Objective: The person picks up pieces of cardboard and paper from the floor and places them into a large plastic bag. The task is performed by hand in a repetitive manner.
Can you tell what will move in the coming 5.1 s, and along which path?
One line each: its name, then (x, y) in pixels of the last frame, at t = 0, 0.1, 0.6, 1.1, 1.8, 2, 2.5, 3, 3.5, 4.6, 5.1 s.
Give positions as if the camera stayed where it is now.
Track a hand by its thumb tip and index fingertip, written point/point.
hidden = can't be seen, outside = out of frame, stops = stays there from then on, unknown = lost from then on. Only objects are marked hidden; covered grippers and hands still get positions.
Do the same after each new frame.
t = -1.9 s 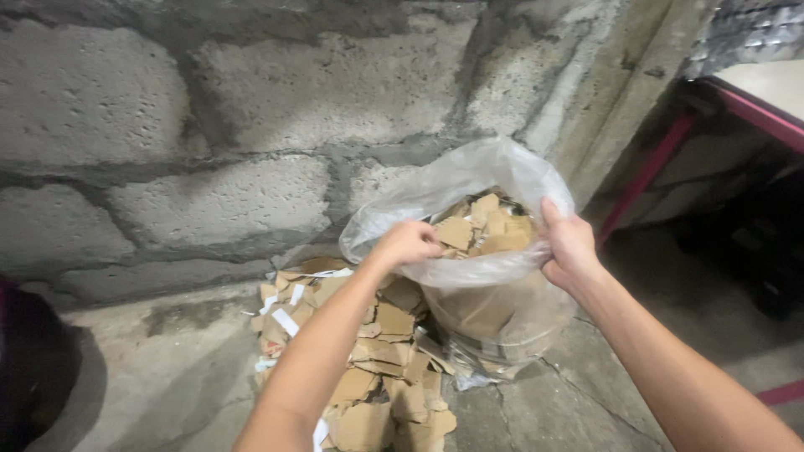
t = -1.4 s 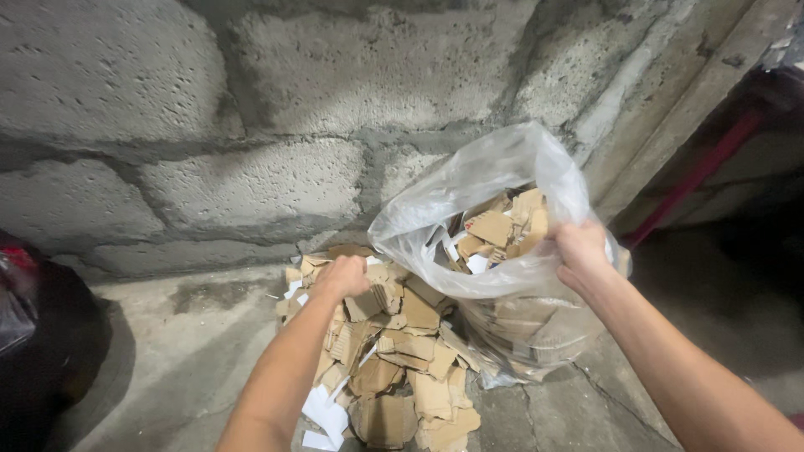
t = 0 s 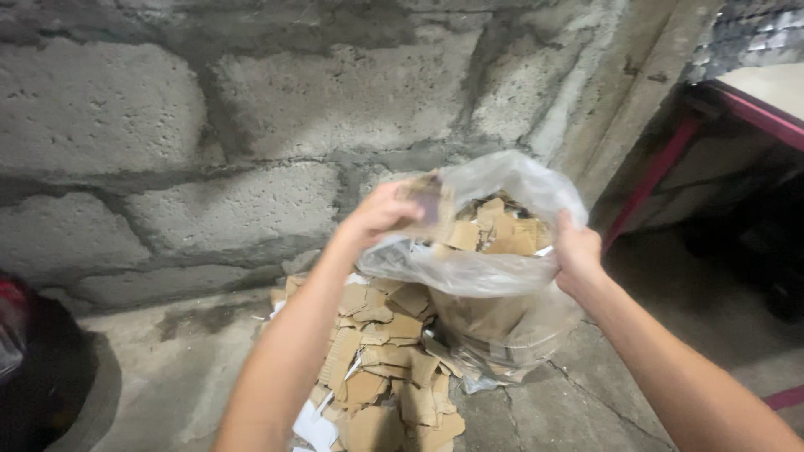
large clear plastic bag: (492, 270) (491, 273) (491, 264) (486, 268) (480, 263) (480, 261) (479, 265) (490, 270) (489, 268) (484, 258) (478, 254)
handful of corrugated cardboard scraps: (425, 207) (455, 195) (500, 259) hidden hidden hidden hidden hidden hidden hidden hidden
handful of cardboard with a broad flat piece: hidden hidden hidden (396, 300) (396, 300) (389, 301) (387, 314) (451, 179) (499, 246) hidden hidden
left hand: (417, 220)/(432, 192) (454, 206)/(465, 177) (487, 274)/(505, 261) (382, 243)/(389, 245) (367, 320)/(371, 281) (371, 325)/(374, 290) (363, 317)/(369, 313) (432, 189)/(430, 184) (465, 271)/(476, 255) (318, 290)/(294, 278) (324, 283)/(278, 285)
right hand: (563, 212)/(555, 222) (565, 211)/(556, 223) (563, 214)/(552, 220) (555, 211)/(542, 213) (545, 214)/(531, 221) (544, 215)/(533, 224) (545, 211)/(535, 220) (557, 211)/(550, 214) (557, 213)/(549, 207) (508, 218)/(503, 224) (496, 223)/(494, 226)

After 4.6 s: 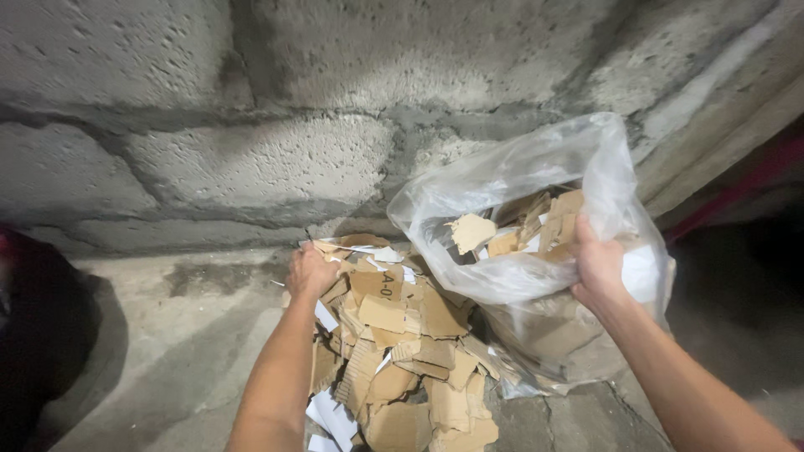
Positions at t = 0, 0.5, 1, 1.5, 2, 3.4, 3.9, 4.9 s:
large clear plastic bag: (540, 257) (533, 251) (535, 253) (530, 264) (557, 273) (535, 261) (541, 252) (531, 258)
bunch of cardboard scraps with a thin white strip: (329, 261) (324, 263) (342, 266) (363, 243) (548, 151) (536, 228) stops
bunch of flat cardboard with a white paper strip: hidden hidden hidden hidden hidden (326, 273) (326, 264) (374, 206)
left hand: (338, 264)/(311, 246) (344, 255)/(292, 250) (346, 270)/(341, 257) (361, 231)/(363, 216) (526, 122)/(511, 97) (332, 234)/(319, 228) (338, 271)/(299, 269) (384, 200)/(363, 177)
right hand: (582, 216)/(570, 219) (563, 218)/(558, 219) (561, 218)/(559, 217) (585, 217)/(575, 223) (650, 222)/(634, 231) (569, 214)/(560, 233) (565, 214)/(554, 223) (580, 215)/(568, 232)

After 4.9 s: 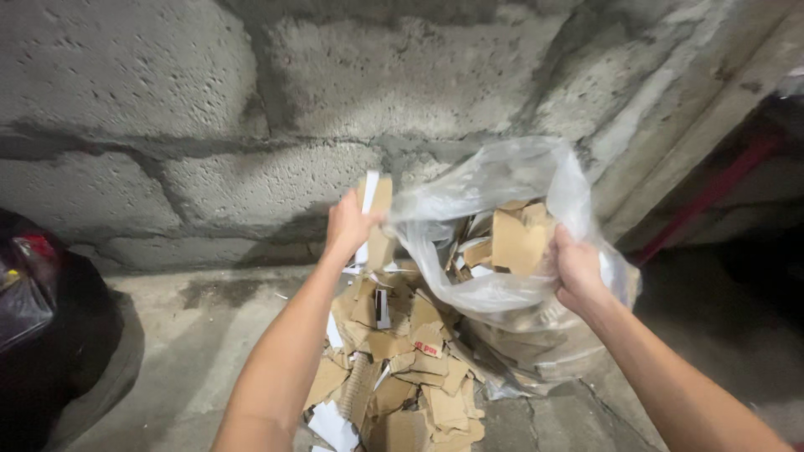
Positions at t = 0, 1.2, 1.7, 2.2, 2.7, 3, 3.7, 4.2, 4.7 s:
bunch of flat cardboard with a white paper strip: (374, 220) (523, 241) (513, 241) (513, 241) (513, 241) (513, 241) (513, 241) hidden hidden
small bunch of white paper and cardboard scraps: hidden hidden hidden (363, 255) (357, 262) (345, 273) (374, 170) (521, 245) (521, 245)
left hand: (383, 215)/(364, 195) (511, 266)/(489, 261) (370, 215)/(361, 215) (379, 268)/(363, 248) (397, 270)/(384, 262) (371, 282)/(368, 277) (370, 183)/(367, 183) (498, 189)/(485, 173) (353, 246)/(353, 235)
right hand: (560, 226)/(549, 241) (618, 220)/(606, 228) (564, 223)/(558, 228) (566, 230)/(552, 243) (556, 234)/(546, 238) (554, 235)/(545, 247) (562, 230)/(556, 234) (603, 216)/(593, 225) (565, 218)/(554, 226)

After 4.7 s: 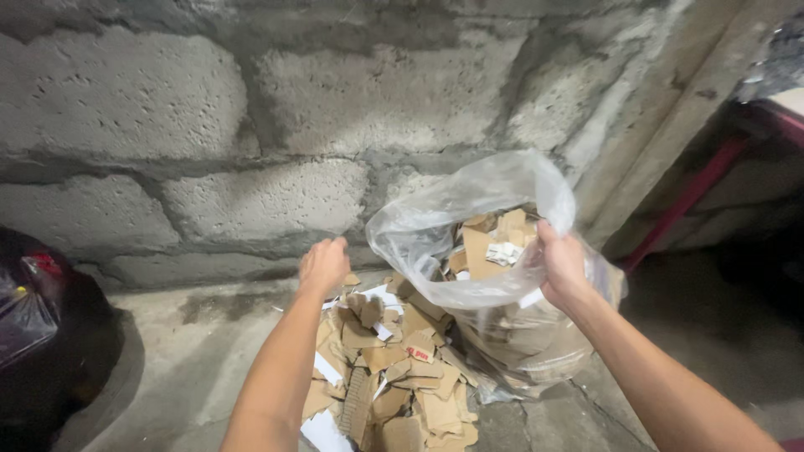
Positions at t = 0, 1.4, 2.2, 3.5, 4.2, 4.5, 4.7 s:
small handful of cardboard scraps: (364, 308) (355, 300) (485, 244) (485, 244) hidden hidden hidden
handful of white paper strips and cardboard: hidden hidden (379, 311) (352, 195) (514, 241) stops
left hand: (343, 259)/(343, 249) (366, 278)/(362, 283) (410, 215)/(403, 217) (356, 207)/(346, 196) (438, 254)/(381, 231) (431, 238)/(428, 238) (443, 226)/(433, 238)
right hand: (542, 223)/(533, 231) (537, 234)/(532, 244) (563, 221)/(554, 227) (545, 242)/(546, 232) (586, 235)/(590, 224) (591, 237)/(598, 231) (572, 251)/(590, 242)

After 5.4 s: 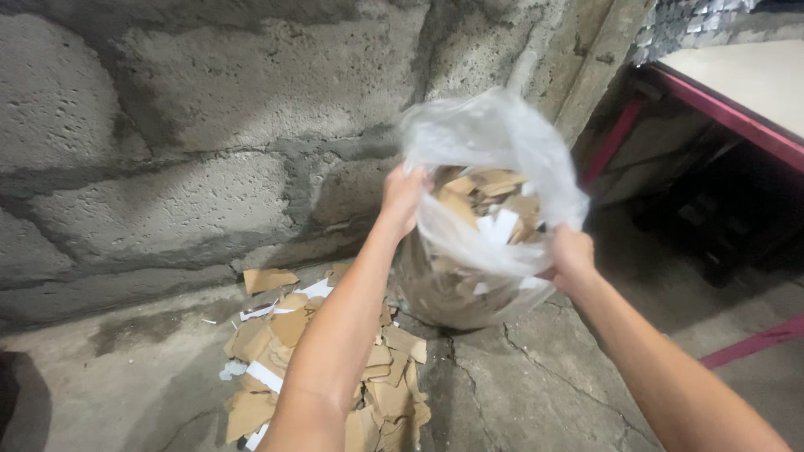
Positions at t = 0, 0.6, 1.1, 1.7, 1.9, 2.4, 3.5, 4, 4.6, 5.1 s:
large clear plastic bag: (487, 216) (451, 218) (458, 210) (461, 209) (458, 214) (459, 212) (462, 215) (485, 226) (485, 233) (471, 214)
handful of cardboard with a pointed tan piece: hidden hidden hidden (360, 288) (360, 288) (369, 287) (361, 175) (485, 167) (509, 205) (488, 209)
left hand: (422, 167)/(427, 162) (372, 288)/(370, 264) (389, 325)/(384, 271) (356, 326)/(354, 302) (365, 334)/(351, 321) (377, 292)/(350, 273) (349, 187)/(341, 179) (476, 185)/(477, 180) (491, 223)/(489, 209) (437, 154)/(408, 148)
right hand: (554, 225)/(544, 228) (485, 233)/(493, 221) (478, 235)/(487, 219) (484, 237)/(493, 227) (479, 239)/(492, 227) (472, 243)/(489, 224) (509, 210)/(508, 211) (530, 204)/(524, 201) (550, 216)/(547, 204) (546, 198)/(549, 206)

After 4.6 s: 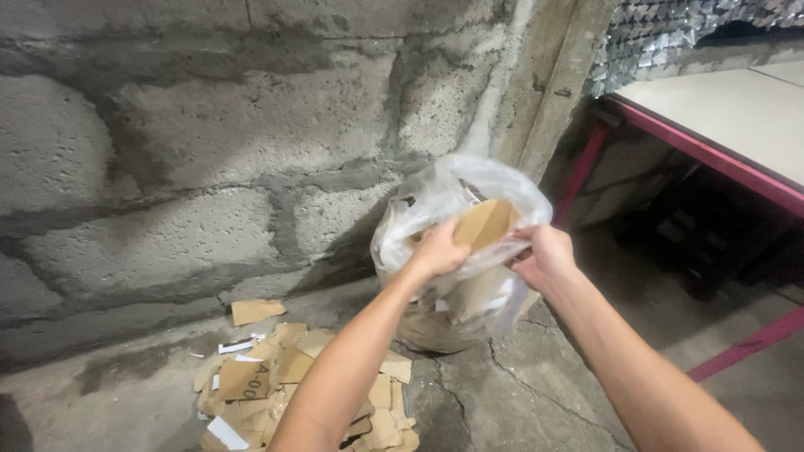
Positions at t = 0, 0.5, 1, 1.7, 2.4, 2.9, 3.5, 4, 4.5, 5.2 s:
large clear plastic bag: (461, 254) (446, 236) (449, 230) (446, 229) (430, 236) (443, 239) (437, 239) (432, 235) (438, 235) (443, 236)
handful of cardboard with a pointed tan piece: (482, 226) (463, 230) (465, 247) hidden hidden hidden hidden hidden hidden hidden
handful of cardboard with a squarish piece: hidden hidden hidden hidden hidden (322, 356) (325, 353) (334, 353) (343, 184) (447, 232)
left hand: (467, 244)/(464, 231) (411, 181)/(385, 177) (494, 248)/(490, 244) (449, 214)/(448, 228) (377, 254)/(371, 260) (328, 359)/(321, 348) (321, 355)/(321, 337) (328, 356)/(329, 348) (333, 208)/(331, 192) (341, 286)/(335, 282)
right hand: (519, 235)/(517, 224) (515, 218)/(519, 226) (514, 220)/(514, 215) (503, 218)/(505, 206) (468, 245)/(467, 231) (477, 231)/(477, 239) (475, 226)/(471, 233) (475, 226)/(473, 223) (488, 219)/(482, 231) (479, 224)/(476, 239)

